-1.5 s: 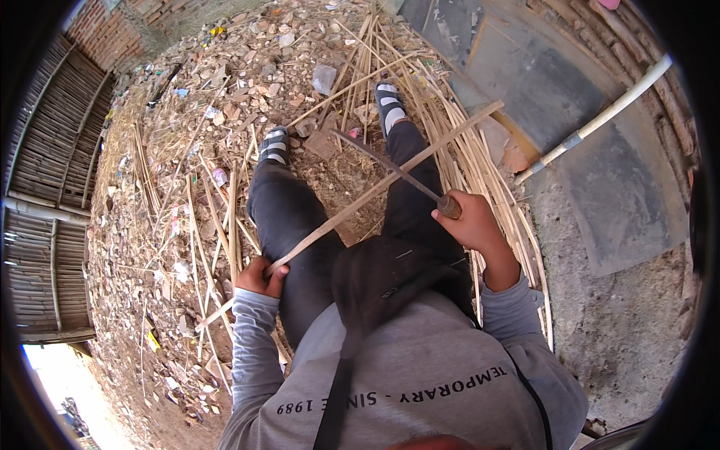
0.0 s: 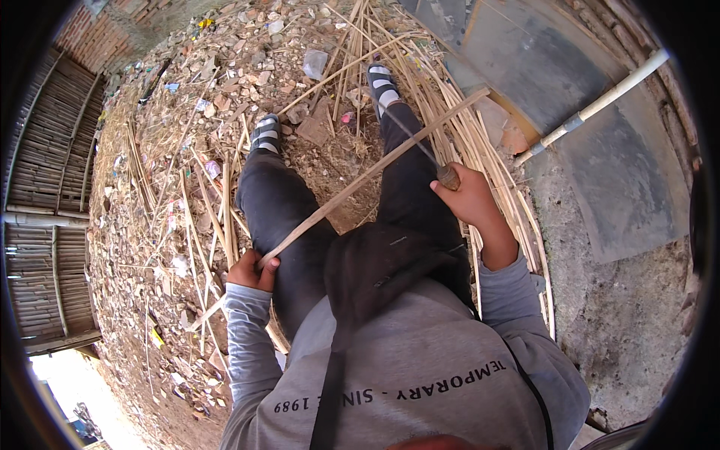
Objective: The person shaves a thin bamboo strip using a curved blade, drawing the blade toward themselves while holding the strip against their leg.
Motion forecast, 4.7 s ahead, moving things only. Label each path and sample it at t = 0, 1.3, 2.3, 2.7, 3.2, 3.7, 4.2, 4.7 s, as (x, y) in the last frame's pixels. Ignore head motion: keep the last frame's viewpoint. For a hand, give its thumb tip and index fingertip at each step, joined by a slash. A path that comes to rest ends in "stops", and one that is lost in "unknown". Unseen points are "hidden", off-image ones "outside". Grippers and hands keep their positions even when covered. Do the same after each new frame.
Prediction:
curved knife with wooden handle: (419, 143) (400, 153) (398, 157) stops
right hand: (433, 187)/(443, 180) (435, 201)/(444, 191) (424, 207)/(433, 194) (424, 207)/(433, 193) (423, 210)/(432, 197) (421, 209)/(430, 199) stops

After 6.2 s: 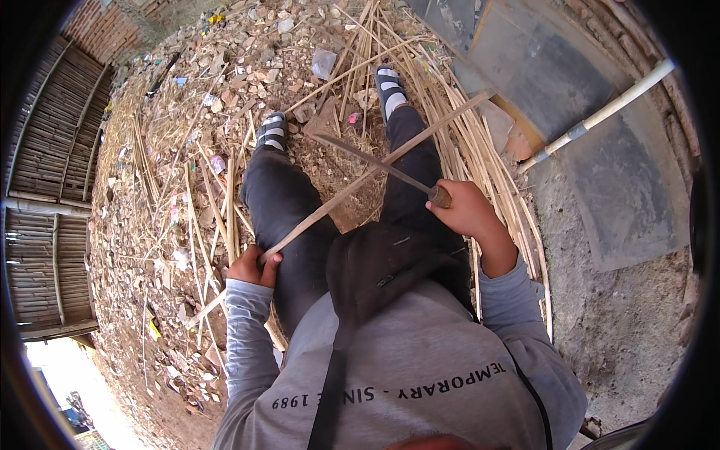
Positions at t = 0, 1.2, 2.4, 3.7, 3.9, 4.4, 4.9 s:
thin bamboo strip: (336, 199) (342, 202) (337, 209) (329, 222) (318, 237) (335, 225) (334, 222)
curved knife with wooden handle: (382, 165) (365, 180) (398, 147) (373, 170) (365, 192) (392, 164) (399, 150)
left hand: (282, 255)/(260, 259) (281, 255)/(258, 261) (266, 262)/(252, 271) (262, 270)/(247, 281) (261, 264)/(248, 272) (274, 261)/(254, 273) (275, 259)/(256, 273)
right hand: (431, 207)/(442, 199) (420, 208)/(432, 199) (441, 190)/(449, 180) (423, 203)/(431, 195) (414, 216)/(423, 211) (436, 199)/(446, 193) (431, 196)/(440, 191)

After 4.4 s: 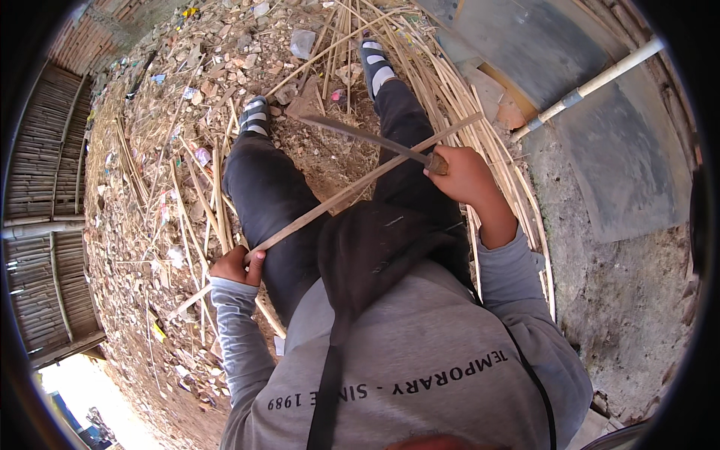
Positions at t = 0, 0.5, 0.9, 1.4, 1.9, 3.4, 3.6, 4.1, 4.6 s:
curved knife with wooden handle: (377, 139) (383, 124) (384, 116) (386, 115) (378, 125) (351, 158) (394, 111) (412, 103) (424, 106)
right hand: (426, 173)/(436, 166) (421, 170)/(430, 164) (424, 163)/(435, 158) (428, 165)/(440, 159) (421, 170)/(432, 162) (413, 178)/(424, 172) (429, 156)/(439, 150) (432, 150)/(441, 145) (432, 151)/(442, 144)

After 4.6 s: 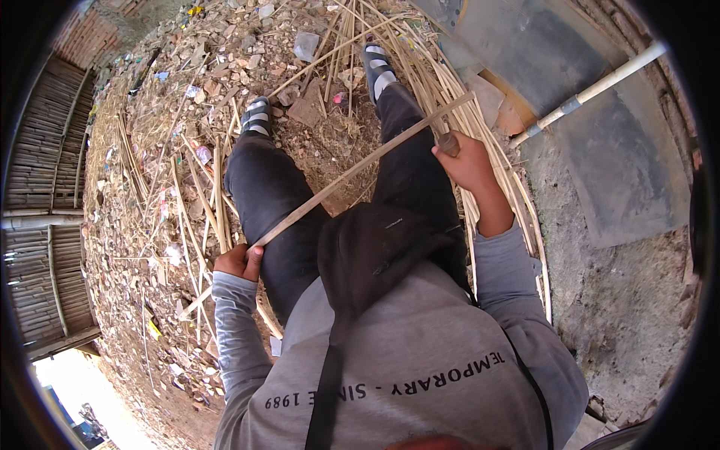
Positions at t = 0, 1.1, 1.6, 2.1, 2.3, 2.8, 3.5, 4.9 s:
thin bamboo strip: (323, 193) (316, 211) (316, 209) (317, 201) stops
curved knife with wooden handle: (425, 110) (376, 148) (358, 155) (340, 148) (339, 150) (347, 137) (352, 141) (384, 114)
right hand: (432, 154)/(441, 148) (416, 183)/(426, 177) (408, 189)/(420, 180) (394, 181)/(406, 172) (399, 174)/(410, 168) (403, 172)/(413, 165) (402, 180)/(412, 174) (421, 158)/(432, 153)

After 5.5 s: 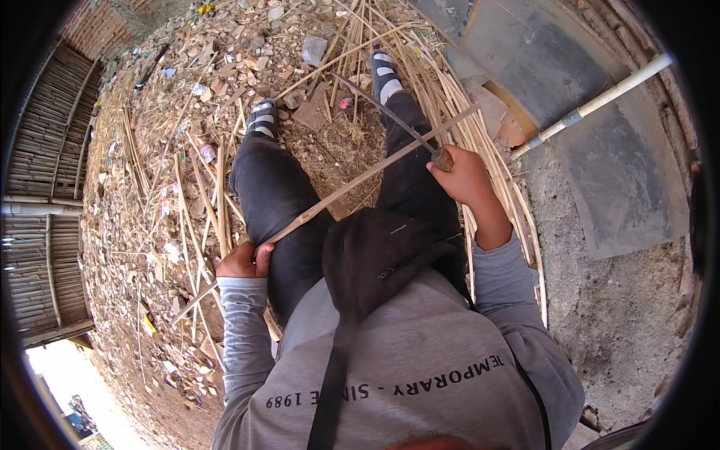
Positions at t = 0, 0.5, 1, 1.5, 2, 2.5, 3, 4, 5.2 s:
curved knife with wooden handle: (397, 119) (381, 138) (373, 150) (392, 137) (419, 116) (437, 120) (410, 132) (447, 132) (451, 130)
right hand: (429, 167)/(440, 162) (424, 177)/(435, 170) (419, 188)/(431, 181) (428, 182)/(437, 174) (442, 168)/(451, 162) (450, 166)/(458, 160) (438, 179)/(447, 174) (443, 179)/(453, 181) (441, 185)/(450, 190)

